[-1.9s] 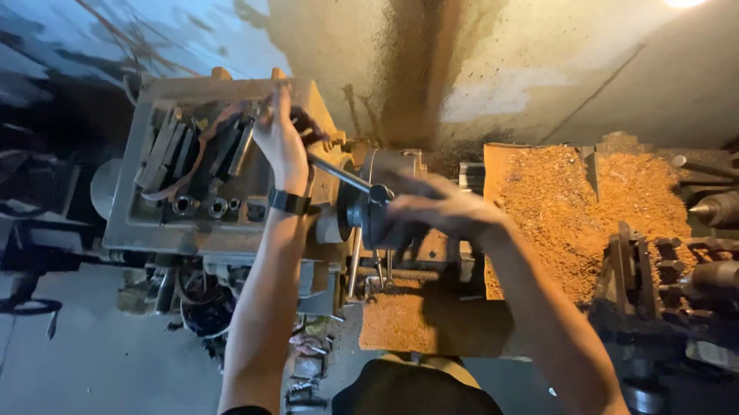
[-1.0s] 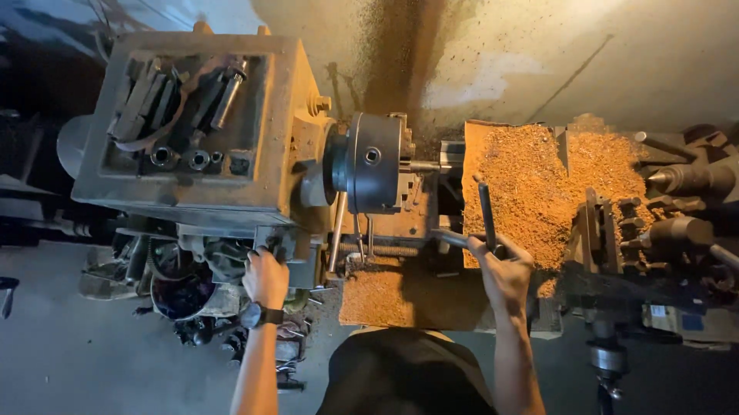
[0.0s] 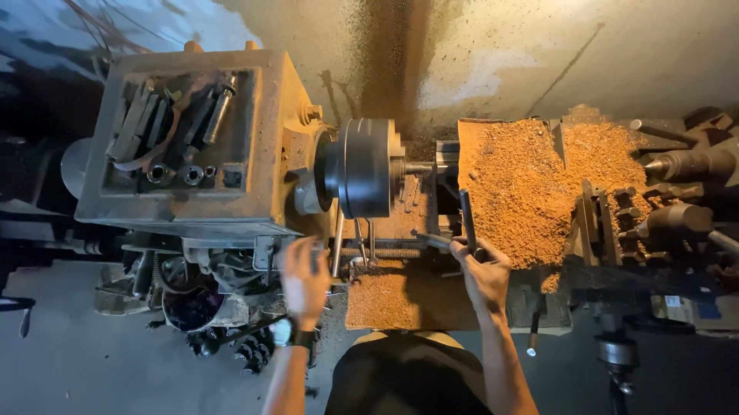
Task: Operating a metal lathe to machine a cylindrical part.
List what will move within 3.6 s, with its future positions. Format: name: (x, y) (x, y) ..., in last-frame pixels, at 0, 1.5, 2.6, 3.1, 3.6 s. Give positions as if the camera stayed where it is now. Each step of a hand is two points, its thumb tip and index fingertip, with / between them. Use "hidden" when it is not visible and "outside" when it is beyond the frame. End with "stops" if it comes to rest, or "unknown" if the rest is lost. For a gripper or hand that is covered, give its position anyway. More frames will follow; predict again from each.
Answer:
T-handle chuck key: (466, 237) (407, 218) (354, 119) (390, 219) (379, 283)
left hand: (323, 255)/(314, 241) (333, 245)/(339, 246) (330, 96)/(324, 81) (356, 227)/(355, 214) (384, 260)/(379, 262)
right hand: (455, 245)/(455, 239) (403, 227)/(387, 207) (382, 130)/(388, 144) (474, 212)/(466, 218) (471, 328)/(463, 332)

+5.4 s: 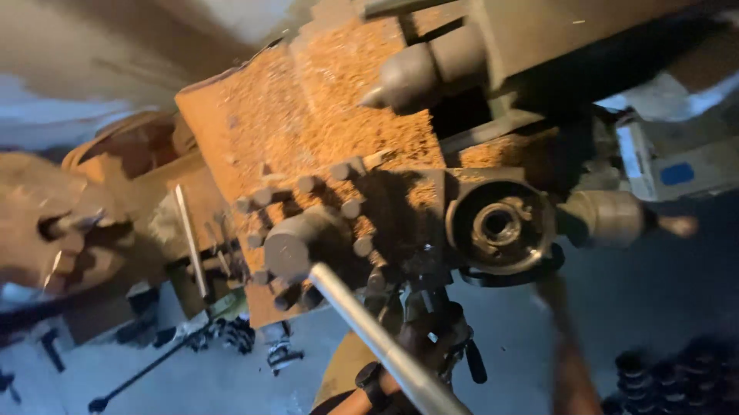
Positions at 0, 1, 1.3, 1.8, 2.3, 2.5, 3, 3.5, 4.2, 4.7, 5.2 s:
thick bored metal cylinder: hidden hidden hidden hidden hidden hidden hidden hidden (144, 374) (182, 369) (186, 365)
small black switch lever: (96, 345) (96, 345) (96, 345) (96, 345) (96, 345) (96, 345) (96, 345) (96, 345) (110, 343) (139, 313) (87, 341)
black carriage handwheel: (520, 267) (490, 283) (496, 280) (490, 283) (480, 283) (472, 299) (445, 297) (451, 294) stops
lathe carriage with tool post: (318, 231) (296, 250) (299, 252) (299, 246) (285, 254) (249, 292) (223, 280) (246, 268) stops
left hand: outside/(439, 414) (443, 348)/(443, 335) (451, 351)/(448, 337) (446, 345)/(442, 332) (468, 343)/(465, 331) (468, 346)/(464, 331) (372, 367)/(376, 351) (203, 366)/(208, 353) (110, 353)/(92, 364) (143, 321)/(148, 327) (102, 349)/(82, 343)
right hand: (491, 336)/(489, 333) (507, 333)/(503, 325) (455, 362)/(452, 352) (475, 317)/(472, 305) (530, 304)/(531, 288) (489, 290)/(482, 265) (452, 275)/(445, 250) unknown

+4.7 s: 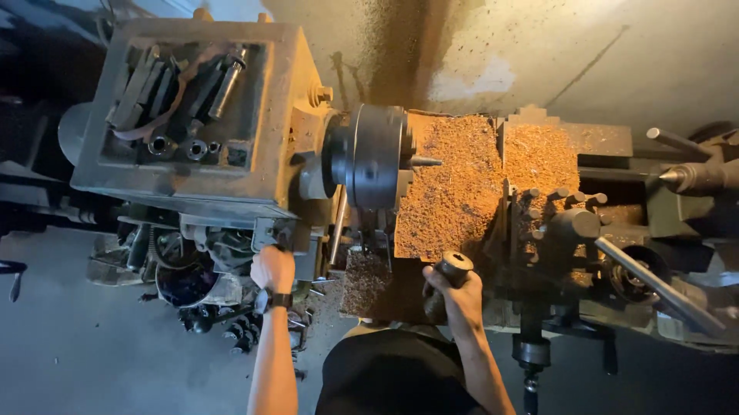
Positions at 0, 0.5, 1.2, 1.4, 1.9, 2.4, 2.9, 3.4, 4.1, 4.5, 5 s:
round lathe chuck: (376, 157) (376, 157) (376, 157) (376, 157) (379, 148) (374, 138) (393, 175) (392, 176) (370, 157) stops
thick bored metal cylinder: (446, 282) (445, 282) (453, 278) (451, 276) (451, 266) (463, 249) (370, 108) (368, 101) (427, 259) (429, 274) (431, 274)
left hand: (285, 248)/(280, 256) (290, 249)/(275, 235) (397, 233)/(394, 211) (392, 224)/(389, 205) (411, 205)/(399, 161) (410, 190)/(400, 136) (347, 202)/(367, 195) (357, 200)/(366, 192) (320, 245)/(312, 247) (274, 253)/(266, 261) (269, 260)/(258, 244)
right hand: (429, 270)/(431, 278) (428, 270)/(432, 276) (434, 267)/(439, 270) (434, 265)/(439, 269) (434, 255)/(437, 260) (448, 239)/(455, 237) (349, 116)/(359, 106) (348, 114)/(355, 102) (413, 249)/(419, 251) (415, 259)/(420, 262) (417, 260)/(421, 263)

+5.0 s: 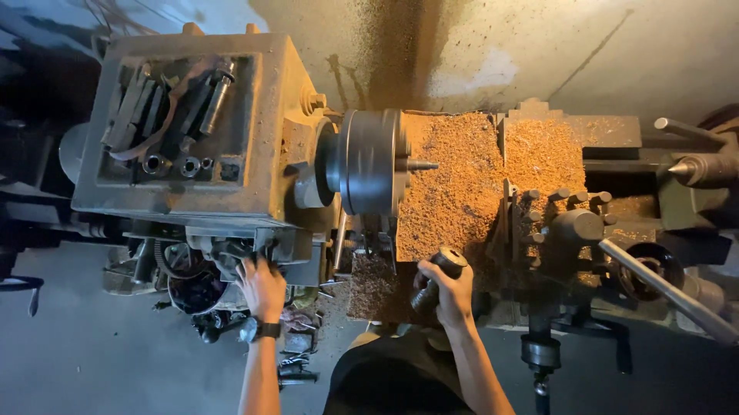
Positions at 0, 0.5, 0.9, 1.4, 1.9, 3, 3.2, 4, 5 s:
round lathe chuck: (373, 161) (373, 161) (370, 161) (370, 154) (368, 181) (388, 173) (383, 176) (366, 171) (366, 171)
thick bored metal cylinder: (438, 278) (439, 278) (441, 274) (444, 254) (451, 256) (390, 72) (368, 121) (426, 282) (429, 286)
left hand: (275, 267)/(264, 250) (383, 230)/(380, 208) (386, 201)/(383, 180) (398, 176)/(384, 135) (394, 145)/(383, 144) (347, 206)/(364, 194) (345, 206)/(364, 193) (293, 265)/(268, 260) (299, 265)/(281, 251)
right hand: (422, 264)/(427, 267) (424, 264)/(430, 265) (426, 261)/(434, 262) (431, 238)/(436, 243) (443, 240)/(449, 244) (352, 77)/(364, 71) (357, 128)/(360, 116) (412, 268)/(417, 269) (413, 273)/(420, 276)

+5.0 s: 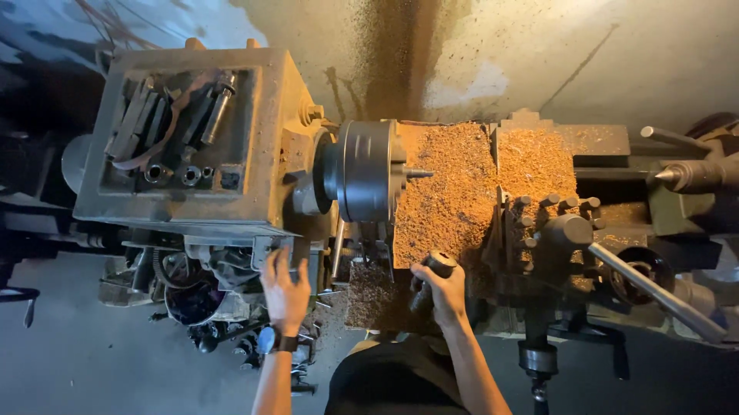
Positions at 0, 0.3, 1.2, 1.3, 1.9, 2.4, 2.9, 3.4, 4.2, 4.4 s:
thick bored metal cylinder: (431, 279) (436, 276) (443, 154) (440, 153) (437, 143) (435, 264) (411, 286) (418, 283) stops
left hand: (304, 261)/(287, 247) (344, 249)/(330, 232) (429, 186)/(430, 178) (427, 182)/(429, 173) (422, 182)/(424, 177) (317, 255)/(300, 255) (282, 266)/(275, 277) (276, 269)/(264, 257) (387, 255)/(382, 238) (384, 253)/(379, 236)
right hand: (415, 267)/(422, 270) (419, 266)/(426, 269) (455, 168)/(439, 138) (455, 165)/(436, 136) (443, 159)/(434, 134) (422, 254)/(425, 244) (396, 276)/(399, 266) (405, 274)/(408, 263) (411, 272)/(415, 261) (411, 272)/(414, 262)

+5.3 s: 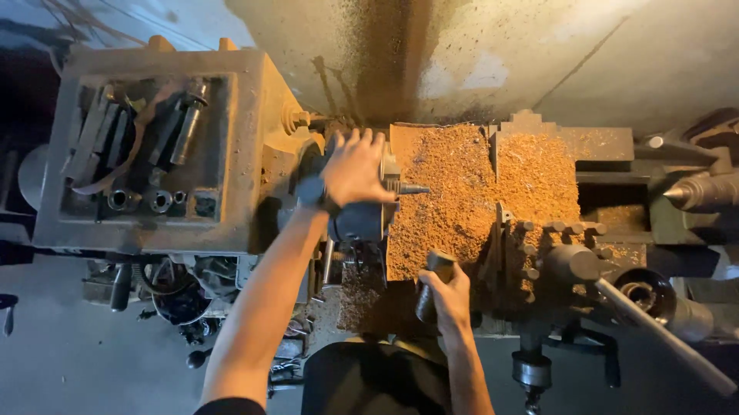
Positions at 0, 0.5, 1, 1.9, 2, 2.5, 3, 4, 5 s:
round lathe chuck: (360, 190) (363, 174) (382, 193) (366, 186) (354, 182) (354, 182) (354, 182) (355, 182) (372, 196)
thick bored metal cylinder: (433, 286) (451, 244) (339, 120) (408, 261) (410, 275) (413, 297) (414, 295) (421, 284) (395, 146)
left hand: (395, 195)/(376, 135) (354, 233)/(367, 235) (344, 217)/(370, 198) (356, 246)/(372, 240) (343, 268)/(350, 269) (266, 271)/(260, 278) (260, 278)/(246, 266) (399, 204)/(366, 159) (328, 252)/(342, 251)
right hand: (421, 273)/(428, 258) (428, 246)/(437, 239) (321, 130)/(330, 125) (389, 261)/(397, 255) (391, 271)/(399, 266) (399, 285)/(404, 288) (397, 286)/(404, 291) (404, 274)/(411, 281) (371, 145)/(382, 143)

